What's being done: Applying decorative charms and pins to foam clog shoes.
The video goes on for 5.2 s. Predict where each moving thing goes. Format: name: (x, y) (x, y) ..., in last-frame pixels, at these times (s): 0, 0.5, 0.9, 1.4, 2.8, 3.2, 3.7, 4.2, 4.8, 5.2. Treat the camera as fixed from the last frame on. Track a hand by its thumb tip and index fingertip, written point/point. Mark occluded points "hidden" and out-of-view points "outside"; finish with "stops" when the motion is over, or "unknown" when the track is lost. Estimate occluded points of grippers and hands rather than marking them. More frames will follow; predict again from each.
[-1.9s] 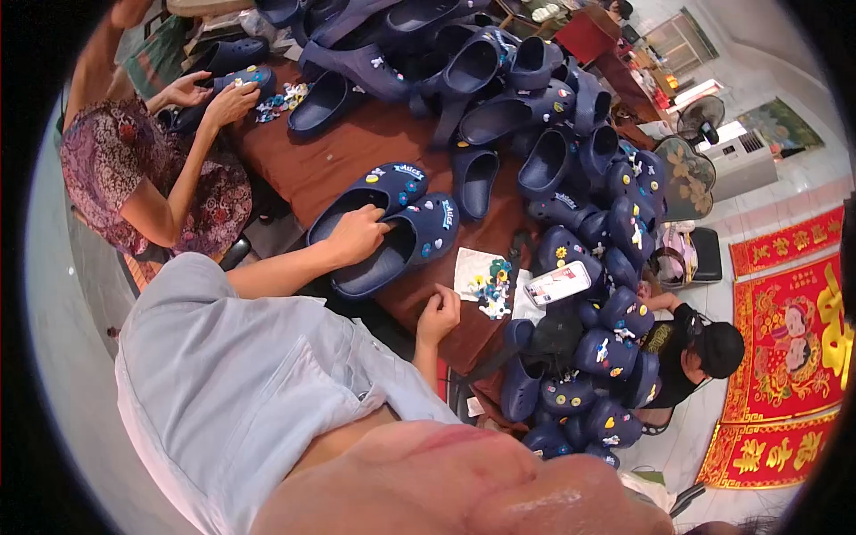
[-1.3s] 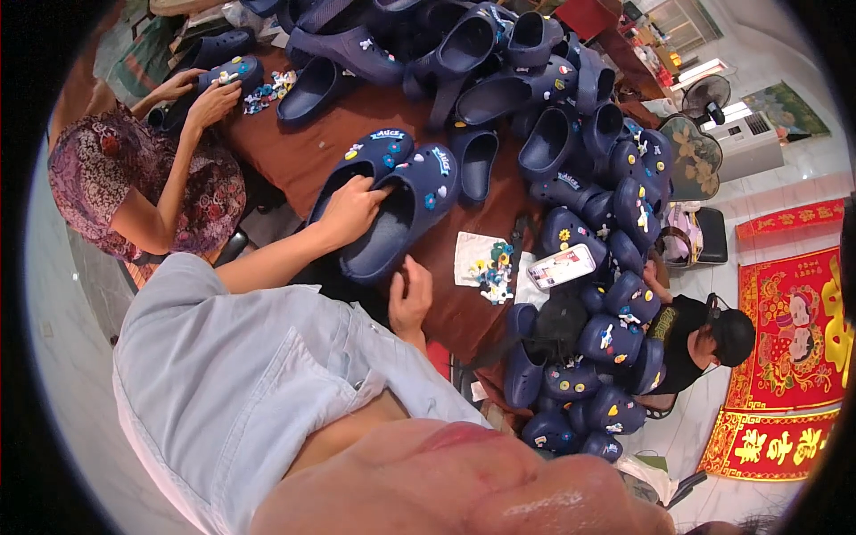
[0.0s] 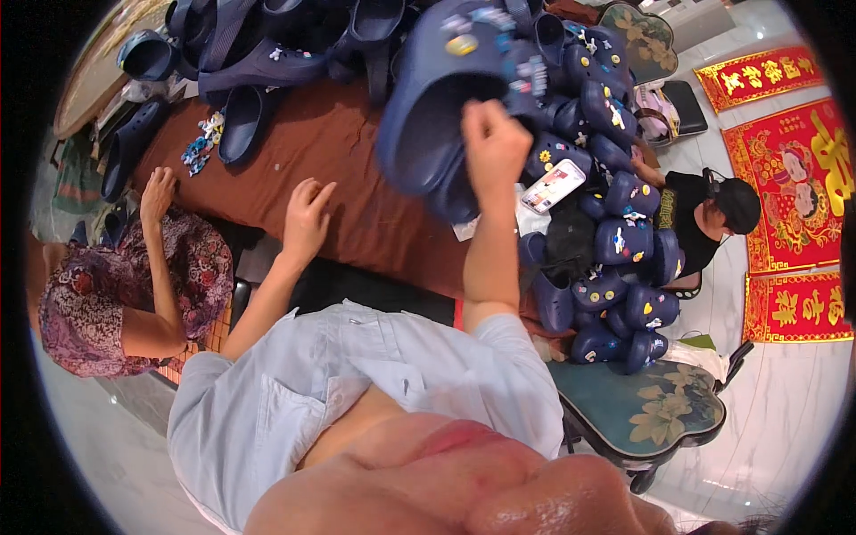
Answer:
pair of navy clogs with many charms: (455, 100) (608, 31) (595, 37) (599, 51) stops
navy foam clog (right foot): hidden hidden hidden hidden (396, 167) (380, 216) stops
small teal charm: hidden hidden hidden hidden hidden (406, 205) (412, 190) (424, 204) hidden hidden
left hand: (323, 212)/(334, 185) (348, 223)/(353, 203) (345, 229)/(351, 207) (325, 34)/(335, 3) (338, 215)/(347, 182) (361, 216)/(355, 179) (364, 194)/(375, 166) stops
right hand: (470, 108)/(477, 122) (614, 16)/(619, 23) (594, 34)/(599, 38) outside/(563, 10) (368, 220)/(378, 187) (397, 229)/(396, 218) (409, 190)/(418, 189) (432, 195)/(423, 201) (409, 177)/(424, 179) (421, 186)/(424, 182)

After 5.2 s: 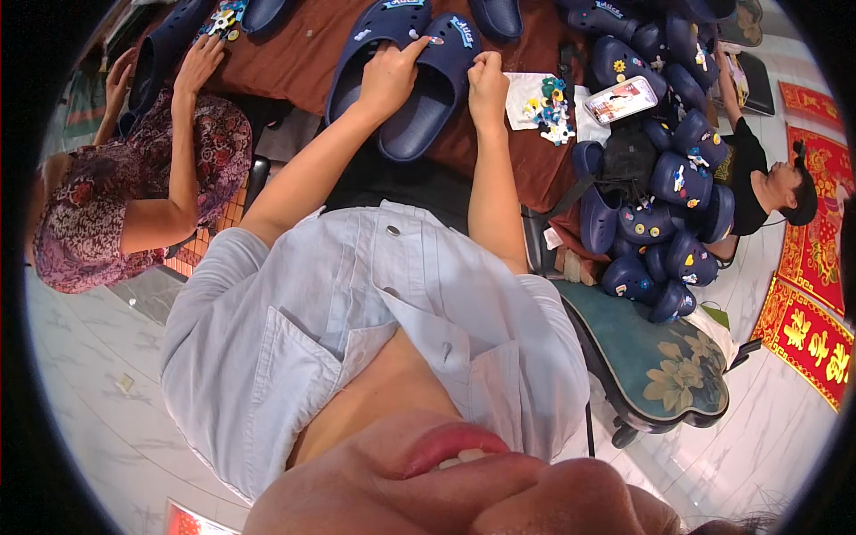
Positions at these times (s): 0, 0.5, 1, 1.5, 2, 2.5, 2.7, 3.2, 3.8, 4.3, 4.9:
blue Alice name charm: (463, 31) (463, 31) (463, 31) (461, 27) (537, 99) hidden hidden hidden hidden hidden hidden
small pink and white charm: (436, 40) (436, 40) (436, 40) (436, 40) (436, 40) (426, 43) (427, 43) (435, 36) (536, 74) hidden hidden
right hand: (478, 63)/(482, 60) (549, 89)/(550, 89) (523, 55)/(538, 66) (461, 22)/(472, 24) (552, 83)/(559, 92) (433, 46)/(433, 39) (433, 46)/(435, 44) (438, 35)/(439, 36) (534, 79)/(540, 80) (416, 7)/(414, 3) (407, 11)/outside

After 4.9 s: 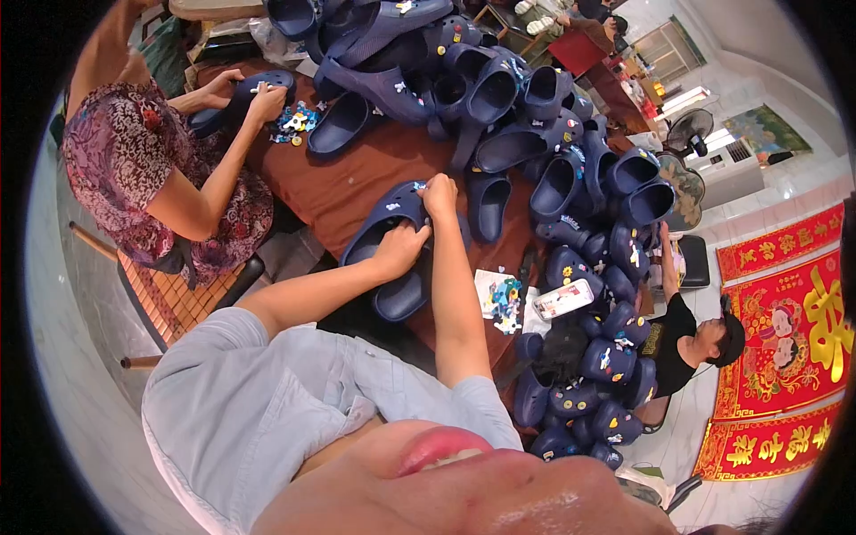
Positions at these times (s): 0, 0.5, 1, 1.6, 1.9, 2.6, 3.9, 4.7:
blue Alice name charm: (421, 189) (415, 189) (491, 258) (483, 291) stops
left hand: (418, 249)/(428, 228) (416, 246)/(424, 231) (411, 246)/(422, 232) (414, 250)/(424, 234) (412, 248)/(421, 233) (404, 261)/(422, 237) (390, 215)/(396, 210) (381, 259)/(395, 236)
right hand: (418, 193)/(430, 186) (415, 192)/(422, 187) (490, 262)/(498, 260) (424, 218)/(430, 216) (418, 212)/(422, 213) (503, 273)/(503, 269) (391, 207)/(399, 194) (520, 317)/(526, 313)

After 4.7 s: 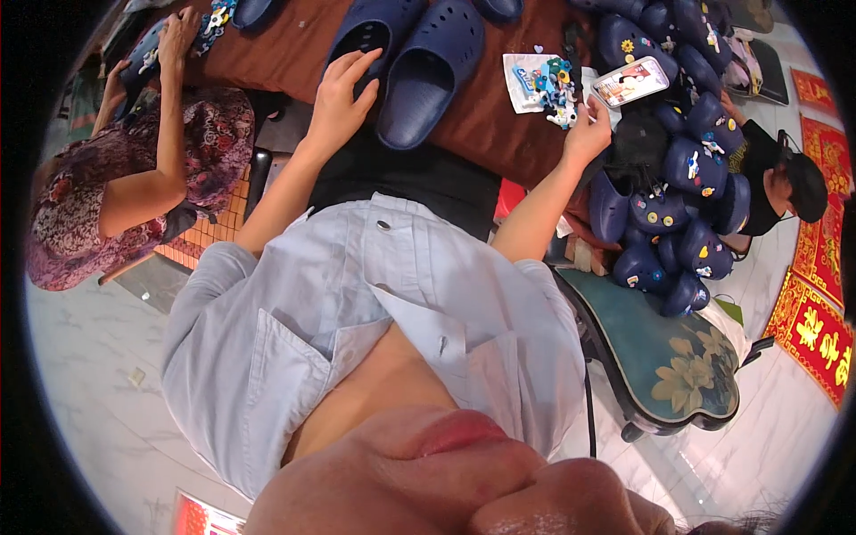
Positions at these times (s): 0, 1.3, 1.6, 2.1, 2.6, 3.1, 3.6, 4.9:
white cartoon dog charm: hidden (479, 22) (468, 16) (465, 17) stops
left hand: (375, 83)/(380, 50) (416, 54)/(434, 29) (414, 52)/(436, 33) (415, 55)/(436, 35) (410, 55)/(435, 33) stops
right hand: (582, 107)/(588, 101) (488, 23)/(497, 14) (469, 15)/(476, 5) (470, 22)/(481, 14) (464, 24)/(483, 17) (468, 14)/(475, 11) (473, 31)/(471, 18) (572, 116)/(574, 106)

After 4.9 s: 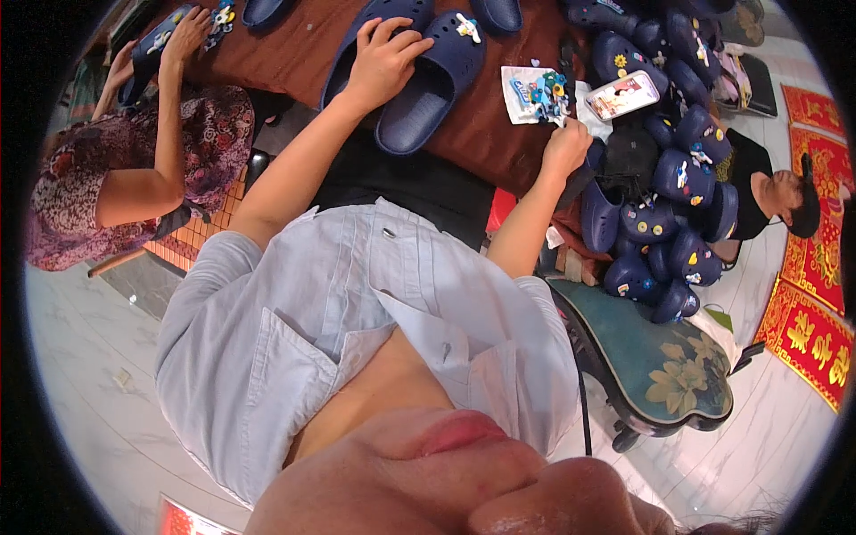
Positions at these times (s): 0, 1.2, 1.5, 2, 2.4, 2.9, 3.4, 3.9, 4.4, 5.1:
navy foam clog (right foot): (431, 84) (430, 94) (429, 94) (429, 101) (431, 102) (431, 94) (434, 89) (438, 83) stops
white cartoon dog charm: (558, 120) (413, 1) (404, 0) (407, 4) outside outside (403, 2) outside outside hidden
left hand: (410, 62)/(435, 41) (423, 65)/(444, 46) stops
right hand: (566, 132)/(569, 122) outside outside (421, 2)/outside outside (412, 2)/outside (409, 6)/outside outside (474, 34)/(479, 21) (465, 26)/(476, 18)

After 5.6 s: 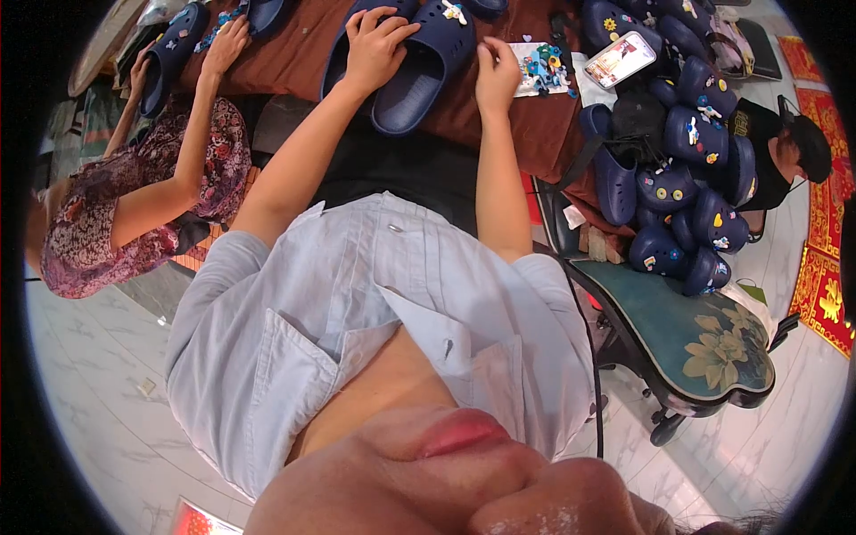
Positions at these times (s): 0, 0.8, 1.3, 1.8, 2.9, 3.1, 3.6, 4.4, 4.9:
small blue flower charm: hidden hidden hidden hidden (540, 85) (507, 73) (476, 48) (460, 48) (460, 48)
right hand: (484, 48)/(487, 42) (552, 103)/(559, 99) (544, 105)/(554, 101) (548, 103)/(553, 100) (540, 90)/(545, 88) (507, 77)/(511, 76) (478, 50)/(483, 47) (467, 67)/(464, 49) (475, 60)/(470, 41)

